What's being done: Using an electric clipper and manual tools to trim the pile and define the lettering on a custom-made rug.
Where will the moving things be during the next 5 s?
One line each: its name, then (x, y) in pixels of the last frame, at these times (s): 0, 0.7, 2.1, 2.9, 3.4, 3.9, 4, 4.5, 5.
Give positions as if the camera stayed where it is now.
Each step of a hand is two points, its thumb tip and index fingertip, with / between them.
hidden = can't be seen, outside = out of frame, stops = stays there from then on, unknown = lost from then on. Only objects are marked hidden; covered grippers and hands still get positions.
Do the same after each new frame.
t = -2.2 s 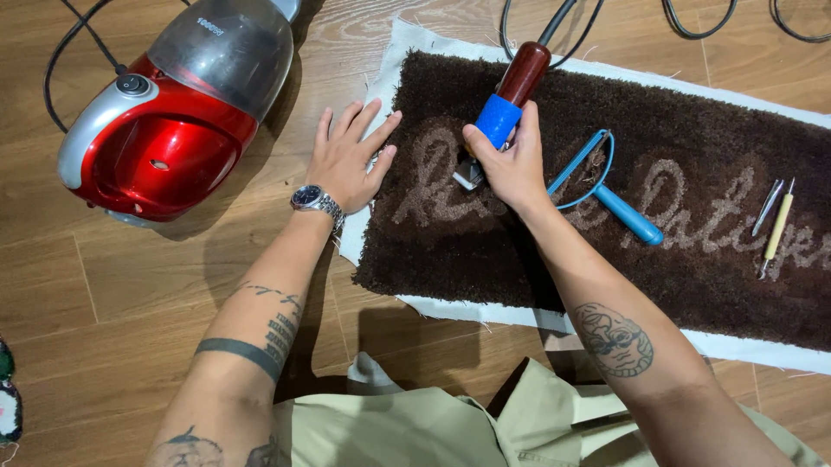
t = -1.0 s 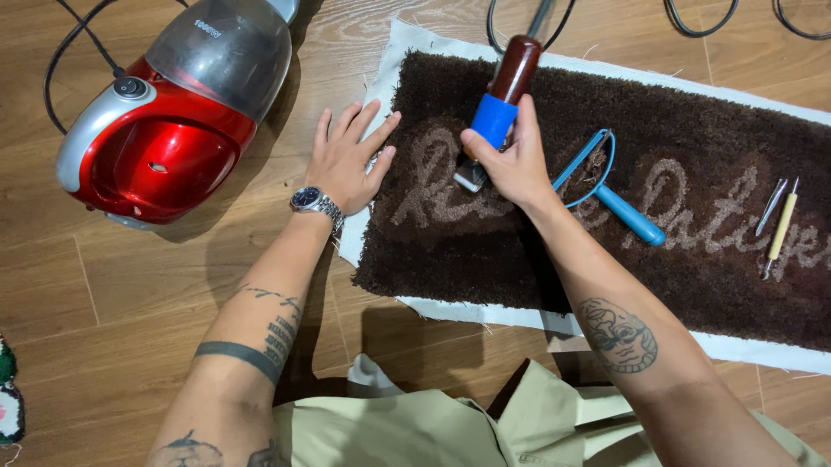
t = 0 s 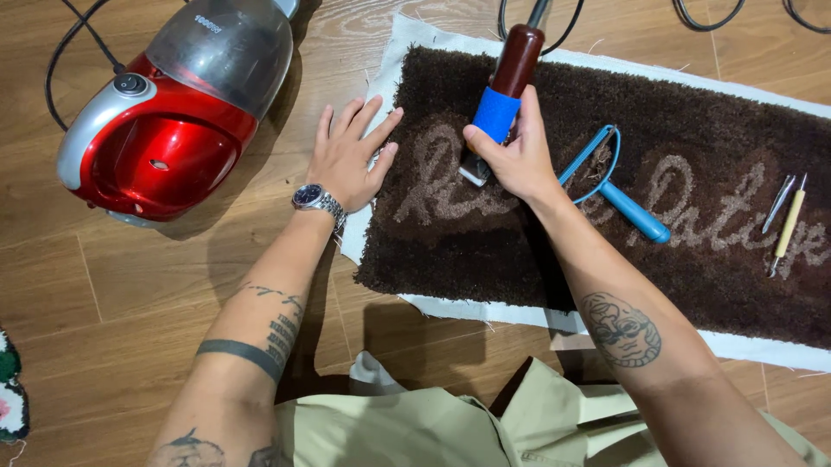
maroon electric clipper with blue grip tape: (503, 100) (485, 103) (479, 122) (558, 132) (544, 211) (527, 214) (525, 214) (522, 207) (528, 200)
right hand: (464, 124)/(495, 84) (461, 145)/(469, 83) (457, 166)/(461, 101) (510, 141)/(553, 120) (500, 196)/(537, 193) (483, 193)/(521, 194) (483, 192)/(521, 193) (481, 189)/(522, 189) (483, 188)/(524, 182)

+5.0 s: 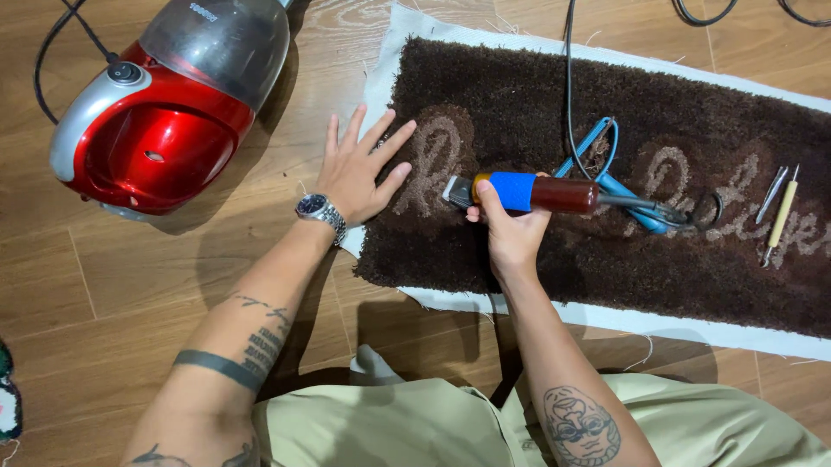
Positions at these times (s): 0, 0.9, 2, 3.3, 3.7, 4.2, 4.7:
maroon electric clipper with blue grip tape: (526, 193) (523, 161) (505, 135) (491, 129) (490, 135) (494, 137) (489, 143)
right hand: (481, 182)/(522, 175) (476, 167)/(493, 170) (473, 164)/(483, 136) (463, 163)/(472, 116) (459, 167)/(470, 130) (463, 166)/(477, 129) (456, 170)/(467, 157)

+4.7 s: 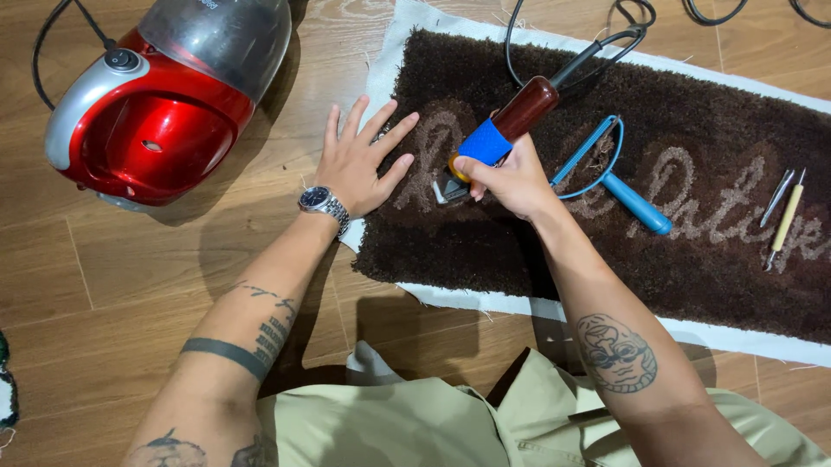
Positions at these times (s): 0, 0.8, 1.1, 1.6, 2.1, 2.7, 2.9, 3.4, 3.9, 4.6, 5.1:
maroon electric clipper with blue grip tape: (496, 136) (550, 131) (551, 130) (557, 128) (570, 116) (550, 125) (549, 127) (529, 140) (519, 139) (505, 128) (501, 127)
left hand: (409, 159)/(418, 116) (420, 203)/(435, 151) (434, 192)/(434, 169) (449, 155)/(446, 152) (457, 156)/(457, 154) (429, 208)/(420, 128) stops
right hand: (462, 163)/(473, 149) (519, 139)/(529, 133) (523, 130)/(530, 127) (530, 129)/(540, 128) (537, 125)/(552, 123) (507, 138)/(530, 126) (504, 150)/(537, 126) (483, 153)/(530, 123) (469, 156)/(517, 119) (457, 154)/(497, 117) (456, 163)/(491, 123)

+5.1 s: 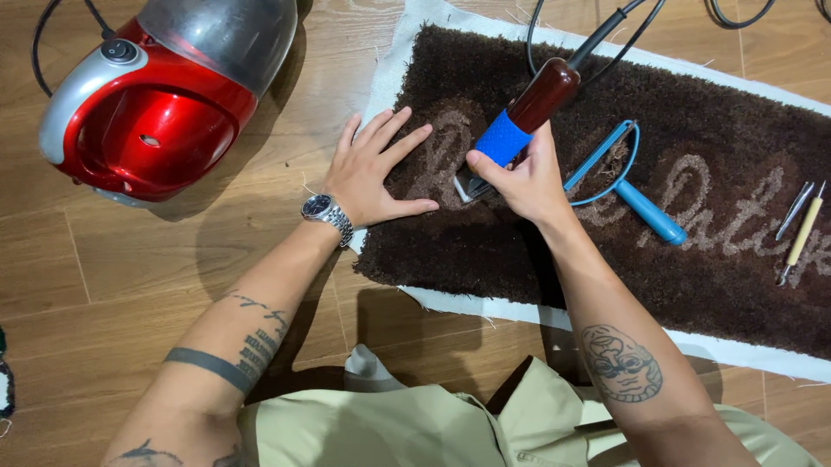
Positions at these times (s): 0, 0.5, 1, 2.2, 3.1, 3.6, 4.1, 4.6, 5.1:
maroon electric clipper with blue grip tape: (514, 127) (510, 132) (521, 131) (517, 139) (549, 131) (585, 127) (588, 124) (551, 143) (526, 152)
left hand: (438, 208)/(432, 125) (437, 208)/(431, 125) (437, 208)/(432, 125) (436, 209)/(431, 127) (436, 209)/(431, 127) (456, 147)/(432, 115) (460, 153)/(439, 120) (434, 156)/(428, 118) (417, 158)/(418, 118)
right hand: (465, 163)/(504, 123) (464, 159)/(503, 120) (472, 155)/(512, 128) (465, 161)/(509, 126) (500, 139)/(537, 118) (546, 130)/(573, 124) (550, 127)/(574, 122) (504, 161)/(545, 127) (480, 175)/(520, 132)

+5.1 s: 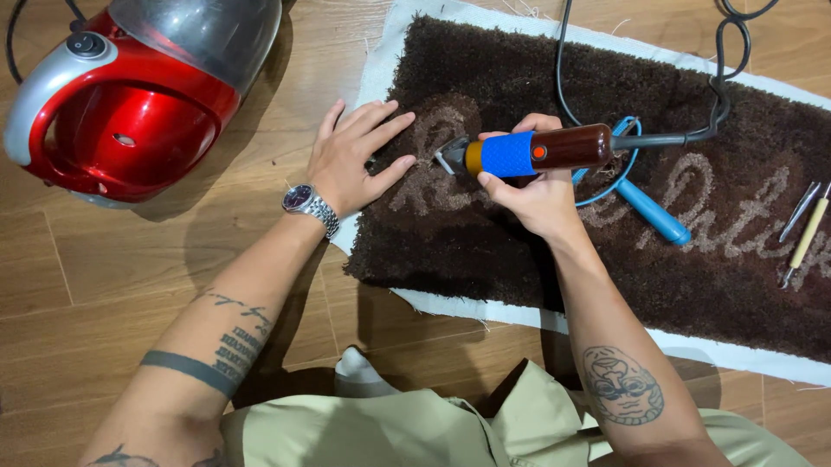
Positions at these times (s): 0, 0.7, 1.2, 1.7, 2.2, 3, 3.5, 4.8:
maroon electric clipper with blue grip tape: (526, 153) (512, 153) (518, 149) (511, 148) (512, 147) (502, 147) (506, 150) (486, 148)
left hand: (413, 158)/(413, 116) (406, 152)/(410, 116) (406, 150)/(412, 115) (406, 151)/(410, 116) (405, 151)/(411, 116) (406, 152)/(410, 116) (404, 152)/(410, 117) (398, 150)/(406, 120)
right hand: (478, 177)/(520, 132) (470, 177)/(509, 136) (471, 174)/(509, 135) (470, 175)/(507, 139) (464, 175)/(500, 138) (459, 178)/(494, 136) (462, 178)/(502, 134) (457, 183)/(473, 134)

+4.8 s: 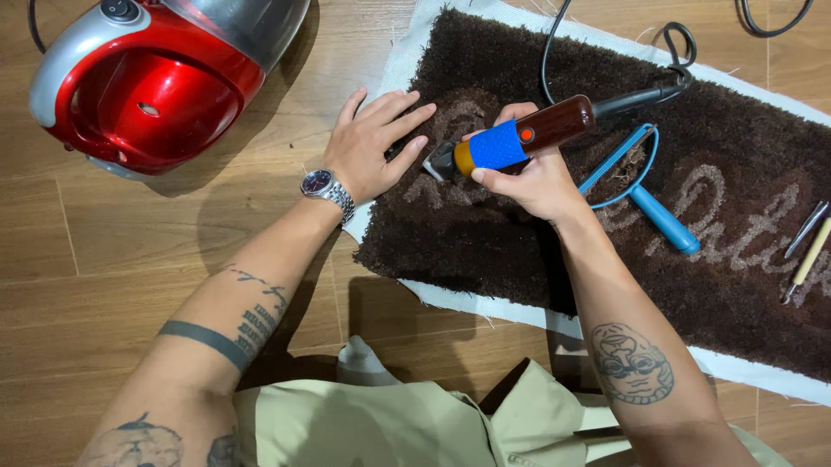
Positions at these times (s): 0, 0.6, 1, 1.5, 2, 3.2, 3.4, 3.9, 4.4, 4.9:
maroon electric clipper with blue grip tape: (512, 140) (508, 142) (511, 142) (586, 122) (553, 138) (514, 164) (511, 164) (506, 164) (512, 165) (565, 169)
left hand: (421, 137)/(431, 108) (423, 137)/(432, 108) (421, 139)/(431, 107) (446, 196)/(445, 166) (413, 180)/(409, 170) (411, 203)/(409, 154) (410, 203)/(409, 155) (410, 204)/(409, 155) (411, 202)/(409, 154) (440, 188)/(438, 169)
right hand: (479, 175)/(499, 125) (476, 180)/(497, 125) (478, 179)/(497, 124) (550, 124)/(572, 116) (517, 145)/(546, 132) (461, 177)/(506, 160) (460, 176)/(505, 155) (460, 180)/(500, 154) (466, 178)/(491, 169) (521, 174)/(557, 165)

